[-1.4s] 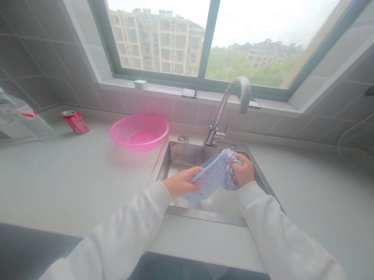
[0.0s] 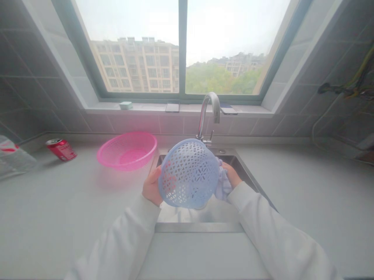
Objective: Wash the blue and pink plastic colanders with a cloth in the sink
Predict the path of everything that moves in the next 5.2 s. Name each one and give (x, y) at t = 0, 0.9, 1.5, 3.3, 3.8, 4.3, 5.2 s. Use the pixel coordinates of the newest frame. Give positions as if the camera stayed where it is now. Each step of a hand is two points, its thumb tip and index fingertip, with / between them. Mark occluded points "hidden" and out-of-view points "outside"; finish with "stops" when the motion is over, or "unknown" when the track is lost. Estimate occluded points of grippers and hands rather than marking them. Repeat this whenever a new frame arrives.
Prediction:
blue plastic colander: (189, 173) (187, 174) (186, 172) (215, 170) (215, 181) (195, 166) (212, 179)
lavender striped cloth: (223, 180) (206, 180) (215, 175) hidden hidden (238, 164) (199, 180)
left hand: (162, 168)/(170, 165) (176, 171)/(177, 174) (174, 170)/(175, 173) (180, 192)/(191, 185) (180, 179)/(182, 165) (169, 168)/(171, 157) (198, 187)/(190, 164)
right hand: (213, 166)/(214, 165) (209, 182)/(206, 179) (215, 169)/(214, 168) unknown

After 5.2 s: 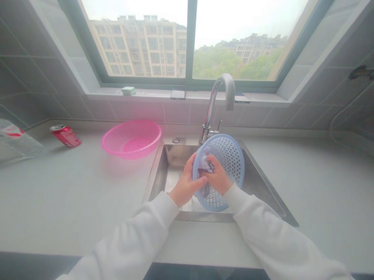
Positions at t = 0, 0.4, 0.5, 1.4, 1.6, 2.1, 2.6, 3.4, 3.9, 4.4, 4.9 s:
blue plastic colander: (220, 171) (203, 164) (208, 163) (210, 160) (210, 161) (210, 159) (208, 164) (208, 162) (213, 160) stops
lavender striped cloth: (205, 171) (201, 177) (214, 159) (205, 191) (205, 199) (209, 202) (212, 187) (209, 205) hidden hidden hidden
left hand: (205, 179)/(196, 154) (192, 170)/(184, 149) (198, 179)/(190, 151) (198, 174)/(193, 155) (197, 175)/(191, 155) (205, 182)/(198, 159) (207, 187)/(200, 158) (206, 181)/(198, 158) (208, 184)/(195, 154) (206, 179)/(195, 154) (206, 180)/(196, 153)
right hand: (200, 169)/(202, 162) (207, 177)/(200, 175) (217, 163)/(214, 156) (202, 179)/(193, 173) (197, 184)/(189, 180) (191, 183)/(184, 176) (207, 168)/(201, 162) (192, 188)/(185, 180) unknown

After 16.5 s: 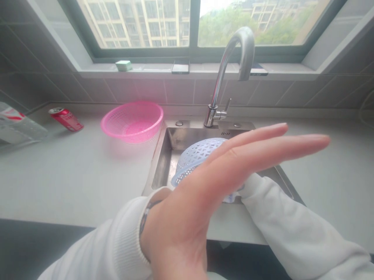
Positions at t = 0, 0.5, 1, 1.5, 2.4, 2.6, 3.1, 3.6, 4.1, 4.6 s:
blue plastic colander: hidden hidden (232, 145) (228, 143) (211, 142) (210, 143) (193, 134) (191, 127) (190, 129) (194, 128)
lavender striped cloth: hidden hidden (211, 169) (202, 170) (213, 163) (215, 153) (226, 152) (224, 164) (225, 167) (229, 165)

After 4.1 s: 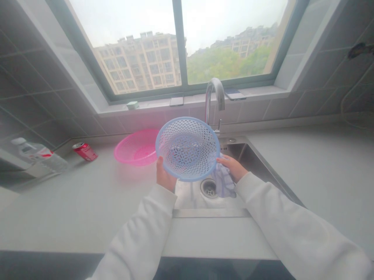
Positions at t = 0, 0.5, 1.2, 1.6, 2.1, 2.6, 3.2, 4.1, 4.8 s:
blue plastic colander: (188, 149) (191, 148) (190, 153) (175, 147) (149, 145) stops
pink plastic colander: (137, 148) (138, 147) (121, 134) (133, 118) (172, 134) (204, 161) (216, 166) (210, 162) (210, 162)
lavender striped cloth: (224, 180) (227, 178) (223, 180) (190, 167) (219, 165) (223, 162) (211, 174) stops
left hand: (162, 153)/(171, 148) (149, 151)/(163, 147) (133, 154)/(133, 157) (136, 152)/(138, 150) (159, 155)/(157, 155) (192, 167)/(187, 171) (208, 179)/(204, 175) (208, 183)/(199, 155) (208, 183)/(200, 155)
right hand: (214, 159)/(211, 157) (217, 158)/(215, 156) (214, 160)/(212, 158) (183, 149)/(183, 152) (220, 148)/(218, 150) (230, 145)/(226, 147) (207, 170)/(205, 158) (208, 164)/(207, 154) (210, 160)/(209, 153)

